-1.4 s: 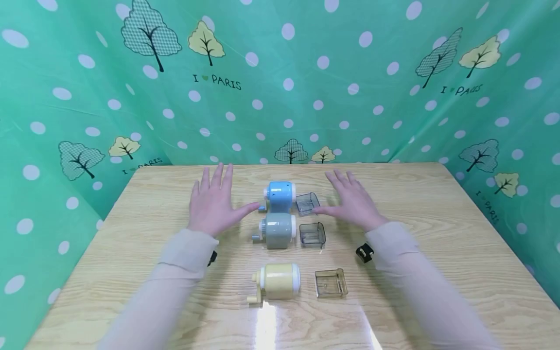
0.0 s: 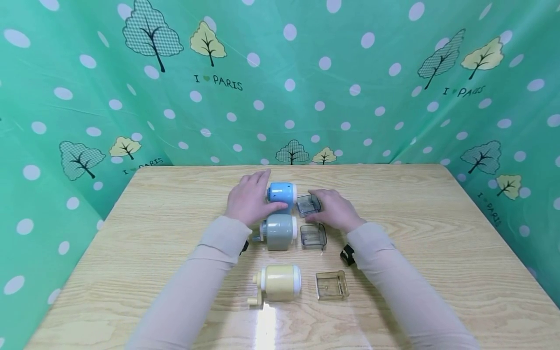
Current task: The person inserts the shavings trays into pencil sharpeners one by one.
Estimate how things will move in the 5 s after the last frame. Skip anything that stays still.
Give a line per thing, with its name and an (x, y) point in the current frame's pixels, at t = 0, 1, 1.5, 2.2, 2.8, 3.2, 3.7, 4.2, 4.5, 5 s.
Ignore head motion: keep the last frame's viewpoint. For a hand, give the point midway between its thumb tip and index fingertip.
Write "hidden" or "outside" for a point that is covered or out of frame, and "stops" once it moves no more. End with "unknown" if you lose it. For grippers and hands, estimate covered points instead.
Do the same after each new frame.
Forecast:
left hand: (274, 187) (280, 195) (285, 198) stops

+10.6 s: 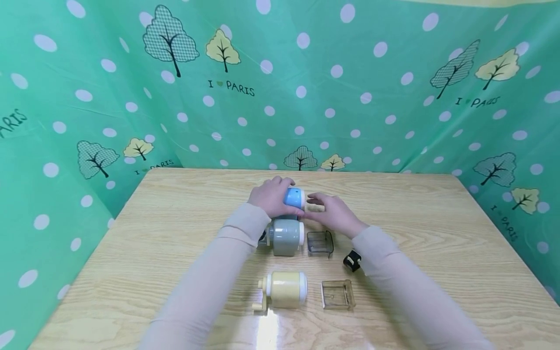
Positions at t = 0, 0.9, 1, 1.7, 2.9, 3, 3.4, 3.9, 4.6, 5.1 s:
left hand: (297, 198) (293, 204) (294, 207) (294, 224) (294, 237) stops
right hand: (301, 206) (312, 216) (314, 219) (319, 236) (324, 245) (324, 245) (323, 246) (323, 245) (323, 245) (318, 245)

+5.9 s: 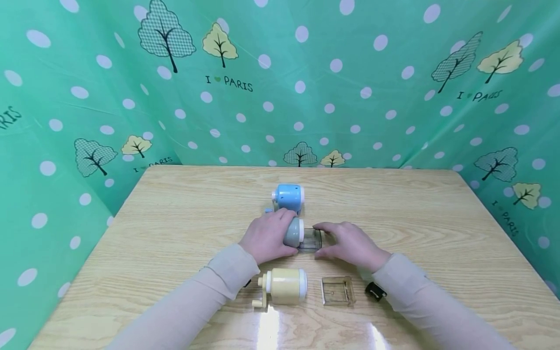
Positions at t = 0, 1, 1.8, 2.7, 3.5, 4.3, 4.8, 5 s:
right hand: (311, 242) (309, 241) (308, 242) (303, 241) (299, 242) stops

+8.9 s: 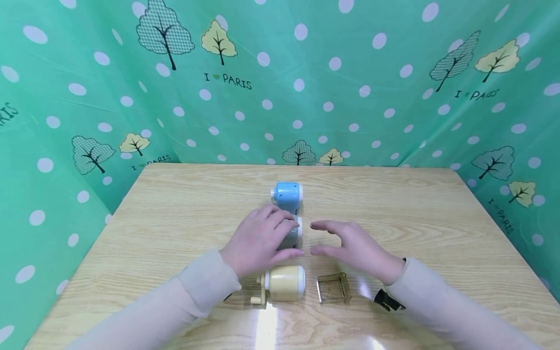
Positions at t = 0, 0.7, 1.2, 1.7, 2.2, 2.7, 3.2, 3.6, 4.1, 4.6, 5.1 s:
clear amber shavings tray: (333, 288) (333, 288) (333, 288) (333, 288) (334, 288) (334, 288) (334, 288) (333, 288) (327, 285) (321, 284) (317, 285)
left hand: (297, 240) (302, 265) (303, 270) (302, 279) (303, 282) (301, 283) (301, 287) stops
right hand: (308, 239) (316, 264) (328, 282) (334, 290) (336, 291) (335, 293) (335, 293) (334, 292) (328, 290) (324, 290) (318, 290)

